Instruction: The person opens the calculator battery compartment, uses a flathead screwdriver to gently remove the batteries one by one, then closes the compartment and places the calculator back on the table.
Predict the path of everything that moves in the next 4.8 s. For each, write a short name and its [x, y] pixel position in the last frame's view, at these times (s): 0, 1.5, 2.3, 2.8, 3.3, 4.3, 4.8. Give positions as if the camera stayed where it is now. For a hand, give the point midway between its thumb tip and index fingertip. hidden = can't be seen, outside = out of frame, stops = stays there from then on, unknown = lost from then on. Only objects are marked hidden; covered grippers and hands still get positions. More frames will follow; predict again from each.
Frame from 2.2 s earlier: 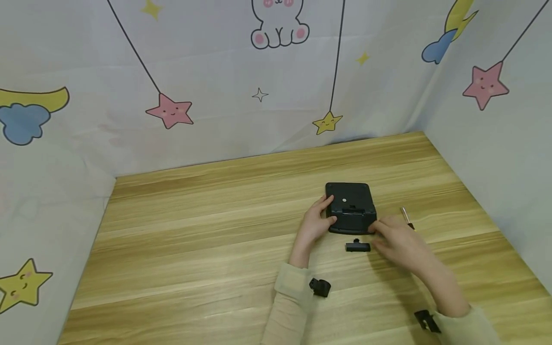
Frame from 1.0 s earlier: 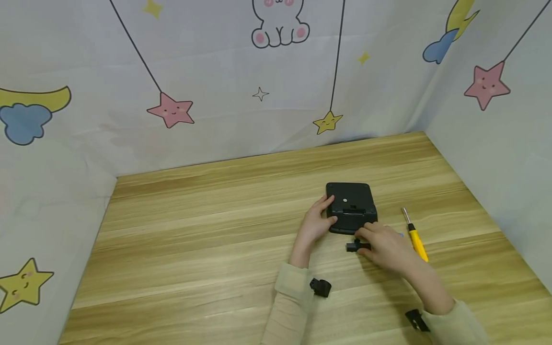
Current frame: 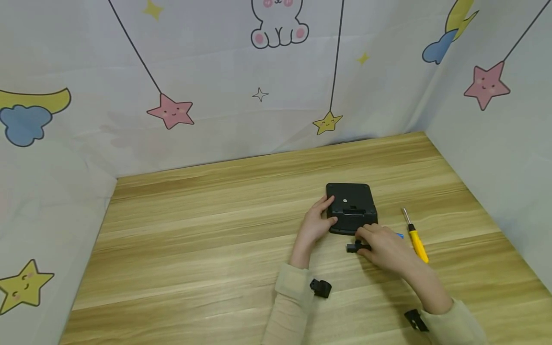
small black battery cover: [358, 247] [359, 247] [360, 229] [360, 221] [359, 214] [355, 208] [353, 209]
right hand: [351, 246] [352, 243] [357, 230] [355, 222] [356, 215] [352, 208] [348, 206]

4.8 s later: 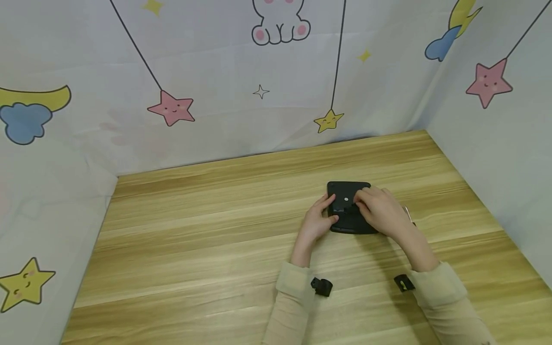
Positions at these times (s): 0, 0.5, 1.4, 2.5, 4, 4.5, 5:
right hand: [349, 204] [348, 204] [347, 204] [347, 207] [349, 210] [359, 207] [367, 203]

